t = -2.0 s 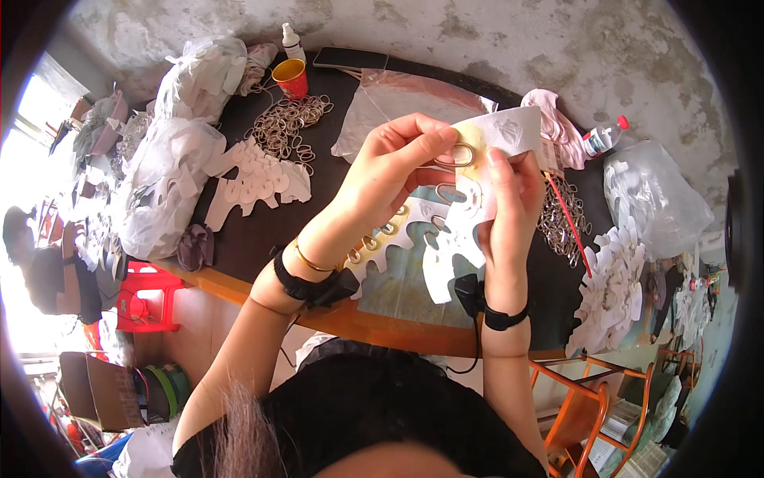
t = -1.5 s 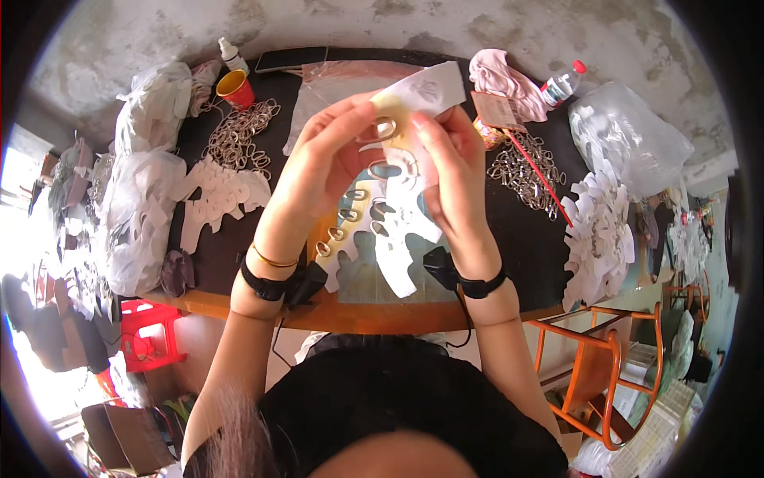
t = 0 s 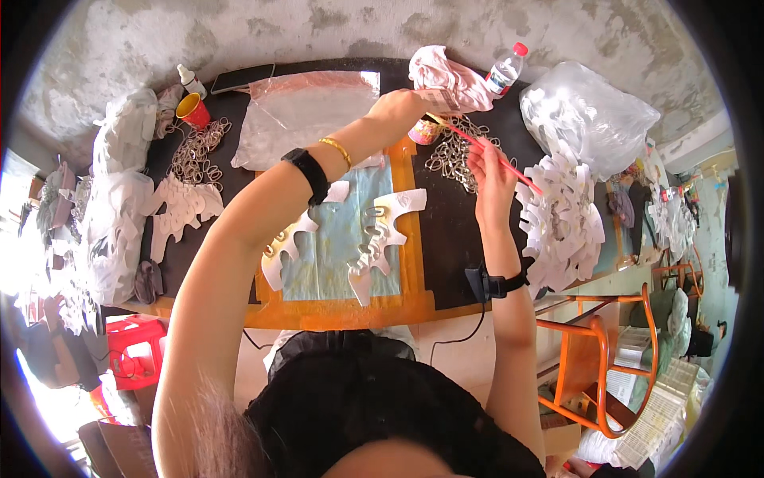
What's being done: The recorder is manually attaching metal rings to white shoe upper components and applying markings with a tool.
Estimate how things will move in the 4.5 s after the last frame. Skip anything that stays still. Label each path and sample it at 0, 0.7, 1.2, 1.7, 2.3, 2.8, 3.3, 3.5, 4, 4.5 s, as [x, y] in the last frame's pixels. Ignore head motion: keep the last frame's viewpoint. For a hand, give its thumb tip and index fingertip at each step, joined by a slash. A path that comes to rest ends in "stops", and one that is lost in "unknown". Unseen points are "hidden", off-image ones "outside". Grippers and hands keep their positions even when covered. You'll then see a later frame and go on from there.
white shoe upper piece with metal rings: [380, 237] [394, 230] [399, 228] [400, 219] [400, 216] stops
red glue brush: [487, 153] [483, 215] [463, 211] [459, 208] [459, 209] [446, 223] [440, 234] [440, 234] [435, 243] [456, 219]
left hand: [411, 116]/[425, 110] [380, 257]/[383, 227] [392, 269]/[395, 234] [392, 270]/[396, 234] [391, 270]/[395, 236] [390, 269]/[393, 236] stops
right hand: [490, 149]/[481, 140] [500, 215]/[491, 209] [463, 209]/[454, 206] [464, 205]/[455, 203] [467, 206]/[457, 203] [451, 228]/[445, 223] [446, 235]/[437, 231] [448, 239]/[439, 233] [445, 251]/[432, 244] [467, 221]/[458, 212]

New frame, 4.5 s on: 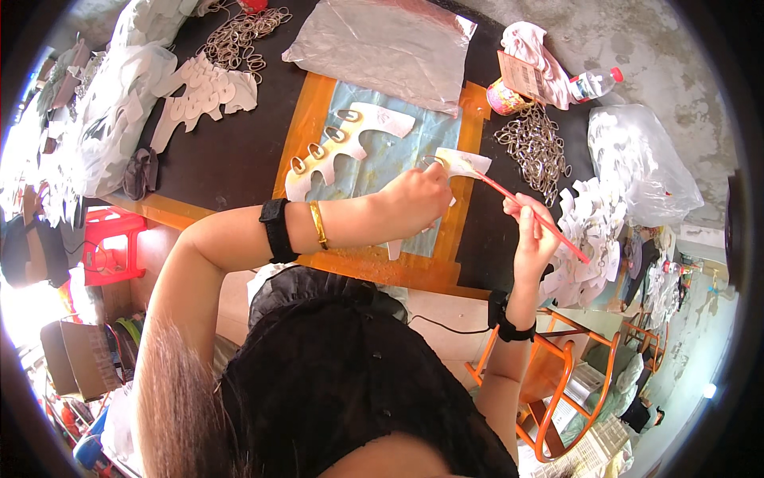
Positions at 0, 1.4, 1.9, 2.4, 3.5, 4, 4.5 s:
white shoe upper piece with metal rings: [452, 171] [428, 183] [428, 183] [428, 183] [445, 164] [377, 2] outside
red glue brush: [518, 203] [575, 186] [584, 167] [571, 147] [562, 150] stops
left hand: [422, 223]/[433, 195] [468, 170]/[474, 162] [493, 81]/[497, 80] [495, 86]/[525, 88] [394, 122]/[405, 106] outside outside
right hand: [523, 208]/[517, 195] [584, 214]/[577, 204] [584, 174]/[579, 163] [563, 138]/[558, 130] [463, 155]/[468, 156] [495, 2]/outside [480, 14]/[458, 7]

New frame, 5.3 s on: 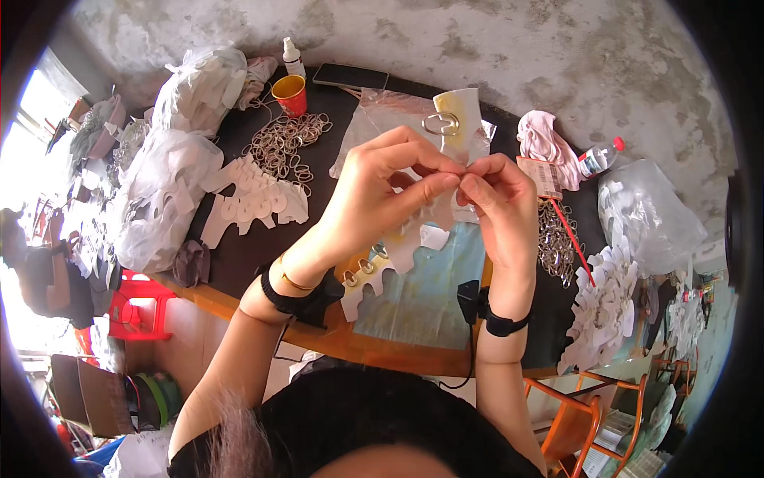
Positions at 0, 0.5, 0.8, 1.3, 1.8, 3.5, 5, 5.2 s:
white shoe upper piece with metal rings: [448, 149] [448, 148] [464, 170] [485, 200] [485, 211] [444, 173] [442, 196] [444, 175]
left hand: [446, 183]/[449, 173] [435, 178]/[434, 171] [436, 182]/[437, 178] [266, 371]/[265, 369] [402, 147]/[418, 132] [434, 137]/[441, 135] [442, 142]/[448, 152] [440, 142]/[441, 151]
right hand: [466, 180]/[468, 173] [466, 174]/[458, 174] [474, 162]/[456, 177] [514, 155]/[486, 146] [504, 167]/[480, 158] [462, 155]/[469, 146] [473, 160]/[471, 155] [462, 162]/[475, 147]

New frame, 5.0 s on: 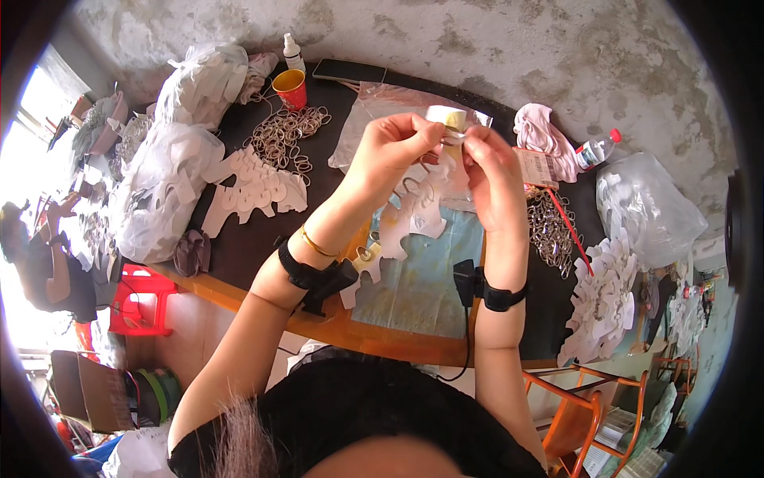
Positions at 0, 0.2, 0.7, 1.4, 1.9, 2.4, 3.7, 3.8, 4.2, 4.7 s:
white shoe upper piece with metal rings: [436, 177] [437, 157] [441, 147] [441, 158] [433, 184] [435, 178] [421, 188] [408, 188] [406, 204] [406, 194]
left hand: [436, 127]/[442, 137] [434, 127]/[436, 136] [438, 130]/[439, 141] [440, 139]/[441, 133] [443, 146]/[443, 142] [452, 141]/[455, 141] [445, 154]/[438, 154] [438, 150]/[433, 146] [439, 171]/[449, 167] [441, 153]/[434, 148]
right hand: [467, 144]/[465, 139] [456, 146]/[467, 131] [466, 143]/[472, 139] [457, 150]/[469, 146] [462, 144]/[471, 138] [461, 147]/[469, 144] [459, 153]/[467, 146] [461, 154]/[468, 147] [466, 169]/[461, 171] [454, 151]/[462, 142]

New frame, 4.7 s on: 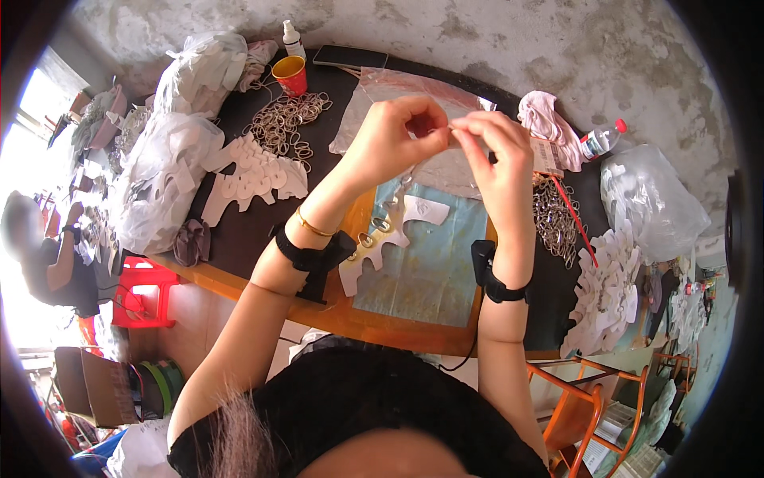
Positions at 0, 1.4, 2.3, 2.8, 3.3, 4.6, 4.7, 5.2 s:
white shoe upper piece with metal rings: [408, 179] [431, 157] [440, 137] [443, 144] [450, 144] [448, 127] [451, 127] [442, 127]
left hand: [443, 137]/[436, 133] [445, 126]/[447, 122] [434, 108]/[433, 112] [439, 110]/[436, 111] [434, 106]/[430, 107] [438, 118]/[432, 113] [439, 115]/[432, 112] [433, 100]/[426, 104]
right hand: [457, 135]/[465, 126] [456, 128]/[465, 129] [437, 126]/[449, 122] [459, 124]/[459, 128] [458, 119]/[454, 123] [449, 124]/[449, 122] [450, 123]/[449, 122] [454, 118]/[448, 124]

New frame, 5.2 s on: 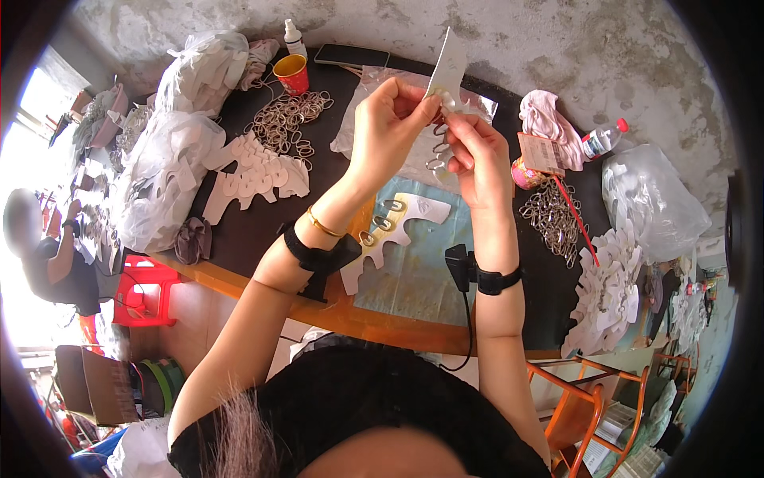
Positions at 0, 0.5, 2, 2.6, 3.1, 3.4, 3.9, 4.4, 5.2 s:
white shoe upper piece with metal rings: [444, 125] [444, 117] [438, 140] [446, 131] [448, 135] [447, 136] [443, 142] [449, 165] [427, 160]
left hand: [435, 99]/[428, 103] [436, 104]/[425, 105] [440, 102]/[431, 105] [440, 102]/[431, 102] [444, 110]/[433, 110] [441, 108]/[431, 110] [445, 109]/[434, 108] [440, 111]/[455, 126] [446, 107]/[439, 106]
right hand: [456, 117]/[450, 123] [452, 118]/[450, 126] [440, 128]/[445, 120] [455, 120]/[461, 117] [456, 123]/[466, 127] [454, 125]/[465, 129] [457, 129]/[467, 122] [451, 130]/[449, 127] [463, 122]/[472, 117]

